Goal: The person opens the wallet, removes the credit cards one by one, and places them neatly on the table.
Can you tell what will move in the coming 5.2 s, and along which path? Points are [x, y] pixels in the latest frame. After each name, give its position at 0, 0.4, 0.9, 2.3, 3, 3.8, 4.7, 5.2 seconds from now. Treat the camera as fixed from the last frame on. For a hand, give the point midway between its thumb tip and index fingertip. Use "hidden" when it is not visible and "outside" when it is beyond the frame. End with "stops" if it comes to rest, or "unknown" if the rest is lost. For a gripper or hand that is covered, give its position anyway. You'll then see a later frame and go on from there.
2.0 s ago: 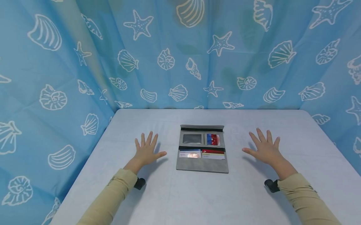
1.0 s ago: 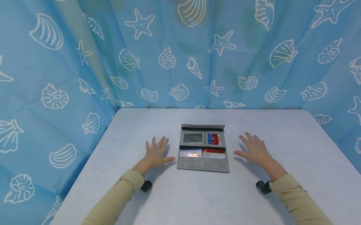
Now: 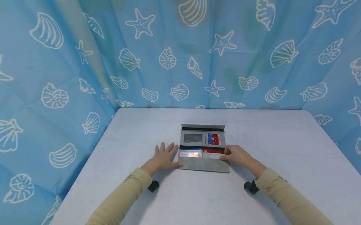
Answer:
silver-white card: [213, 156] [213, 156] [213, 156] [213, 156] [213, 156] [214, 155] [215, 153] [218, 146]
right hand: [223, 155] [223, 154] [223, 155] [224, 155] [225, 156] [223, 153] [224, 149] [228, 141]

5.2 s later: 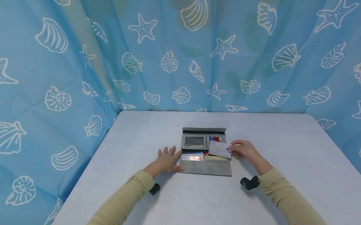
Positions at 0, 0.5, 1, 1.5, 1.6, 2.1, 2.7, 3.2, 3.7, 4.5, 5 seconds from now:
silver-white card: [220, 149] [233, 143] [240, 140] [240, 140] [240, 140] [240, 140] [240, 140] stops
right hand: [230, 144] [243, 136] [250, 133] [250, 134] [250, 134] [250, 137] [250, 138] [243, 142] [235, 149] [226, 157] [225, 157]

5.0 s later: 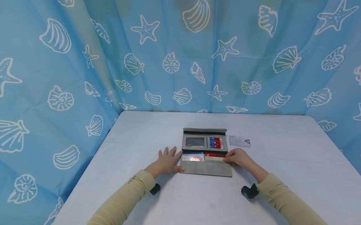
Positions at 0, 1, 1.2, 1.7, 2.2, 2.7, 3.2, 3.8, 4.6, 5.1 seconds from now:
yellow card: [215, 159] [216, 158] [217, 157] [217, 155] [217, 155] [219, 150] [229, 146] [247, 145] [266, 145] [265, 145]
right hand: [226, 158] [226, 157] [226, 155] [226, 151] [226, 152] [228, 146] [238, 142] [256, 140] [275, 140] [274, 142]

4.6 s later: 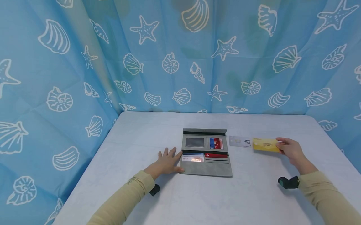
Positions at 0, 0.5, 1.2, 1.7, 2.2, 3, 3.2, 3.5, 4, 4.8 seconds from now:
right hand: [275, 140] [274, 142] [272, 142] [272, 142] [272, 143] [266, 141] [260, 143] [247, 146] [233, 150] [226, 155]

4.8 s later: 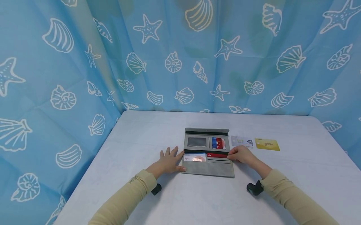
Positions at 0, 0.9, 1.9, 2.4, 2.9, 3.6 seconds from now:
red VIP card: [218, 156] [218, 155] [219, 153] [218, 151] [219, 150] [242, 146]
right hand: [229, 155] [229, 154] [228, 151] [228, 147] [229, 144] [251, 140]

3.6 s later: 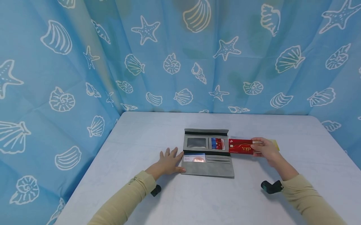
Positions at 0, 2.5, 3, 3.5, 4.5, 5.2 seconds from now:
red VIP card: [241, 146] [292, 145] stops
right hand: [250, 140] [302, 146] [300, 147] [299, 149] [287, 145] [246, 144]

